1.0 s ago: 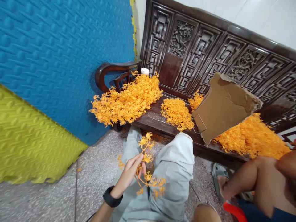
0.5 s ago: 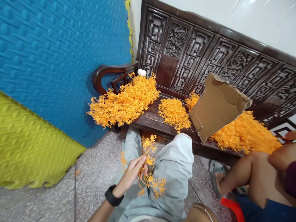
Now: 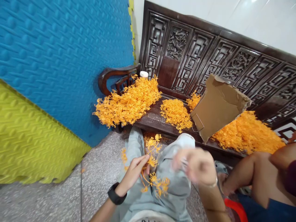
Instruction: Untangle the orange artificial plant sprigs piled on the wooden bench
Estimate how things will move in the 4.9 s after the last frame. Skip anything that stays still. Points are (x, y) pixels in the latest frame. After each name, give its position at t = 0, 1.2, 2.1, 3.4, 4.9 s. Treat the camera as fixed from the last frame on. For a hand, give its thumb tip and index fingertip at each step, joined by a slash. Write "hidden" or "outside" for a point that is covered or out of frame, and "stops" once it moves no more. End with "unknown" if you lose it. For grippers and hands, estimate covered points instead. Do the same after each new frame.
orange artificial plant sprig: (150, 165) (156, 134) (156, 135) (156, 134) (159, 133)
left hand: (150, 155)/(148, 169) (156, 128)/(155, 134) (154, 128)/(155, 132) (153, 128)/(154, 131) (157, 128)/(157, 131)
right hand: (181, 171)/(169, 151) (162, 108)/(161, 109) (165, 104)/(163, 104) (157, 114)/(156, 113) (161, 107)/(163, 108)

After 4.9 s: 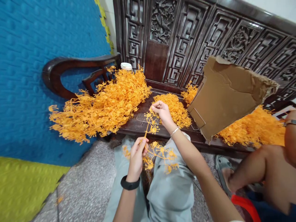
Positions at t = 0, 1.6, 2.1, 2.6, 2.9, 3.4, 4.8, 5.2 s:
orange artificial plant sprig: (150, 145) hidden hidden (145, 151) (139, 143) (135, 150) (154, 146) (150, 145)
right hand: (149, 107)/(153, 108) (122, 155)/(119, 156) (103, 165)/(113, 170) (125, 124)/(127, 124) (148, 111)/(148, 115) (138, 124)/(137, 124) (177, 101)/(181, 95) (155, 110)/(153, 111)

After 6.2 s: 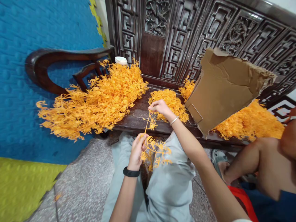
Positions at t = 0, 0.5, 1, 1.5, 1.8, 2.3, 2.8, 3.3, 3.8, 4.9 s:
orange artificial plant sprig: (151, 143) (150, 142) (151, 153) (154, 149) (150, 141) (145, 138) (144, 139) (147, 138) (148, 143) (150, 144)
left hand: (148, 135)/(148, 137) (146, 135)/(146, 135) (145, 140)/(145, 144) (148, 138)/(148, 141) (142, 136)/(142, 137) (140, 136)/(138, 136) (138, 136)/(138, 135) (142, 135)/(142, 136) (142, 138)/(142, 141) (144, 138)/(144, 141)
right hand: (148, 109)/(149, 110) (147, 105)/(148, 107) (176, 89)/(175, 88) (172, 99)/(178, 90) (164, 100)/(163, 95) (142, 125)/(143, 132) (141, 129)/(138, 126) (139, 116)/(142, 115) (173, 86)/(173, 87) (175, 92)/(188, 87)

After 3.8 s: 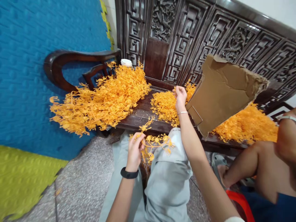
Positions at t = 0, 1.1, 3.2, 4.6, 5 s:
orange artificial plant sprig: (150, 139) (152, 140) (147, 147) (151, 145) (151, 146)
right hand: (175, 87)/(175, 88) (177, 93)/(189, 90) (174, 94)/(174, 91) (168, 90)/(155, 102) (164, 92)/(150, 106)

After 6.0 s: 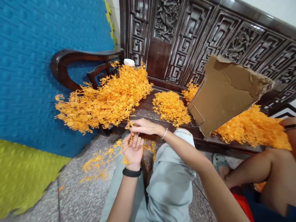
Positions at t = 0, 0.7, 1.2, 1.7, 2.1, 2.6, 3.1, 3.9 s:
orange artificial plant sprig: (123, 147) (121, 147) (122, 140) (149, 152) (135, 143) (137, 148) (150, 150) (140, 137)
left hand: (132, 134)/(132, 138) (131, 132)/(132, 137) (134, 133)/(135, 135) (148, 134)/(149, 137) (150, 135)/(151, 139) (156, 143)/(155, 149) (163, 143)/(163, 149) (137, 133)/(136, 134)
right hand: (129, 130)/(128, 130) (129, 127)/(126, 125) (137, 111)/(141, 110) (150, 100)/(151, 100) (152, 101)/(155, 97) (164, 87)/(163, 87) (175, 98)/(178, 95) (150, 111)/(149, 122)

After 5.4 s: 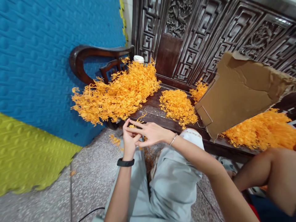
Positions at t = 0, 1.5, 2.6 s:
orange artificial plant sprig: (132, 132) (127, 134) (128, 136)
left hand: (143, 132)/(130, 119) (141, 132)/(120, 119) (137, 134)/(122, 119)

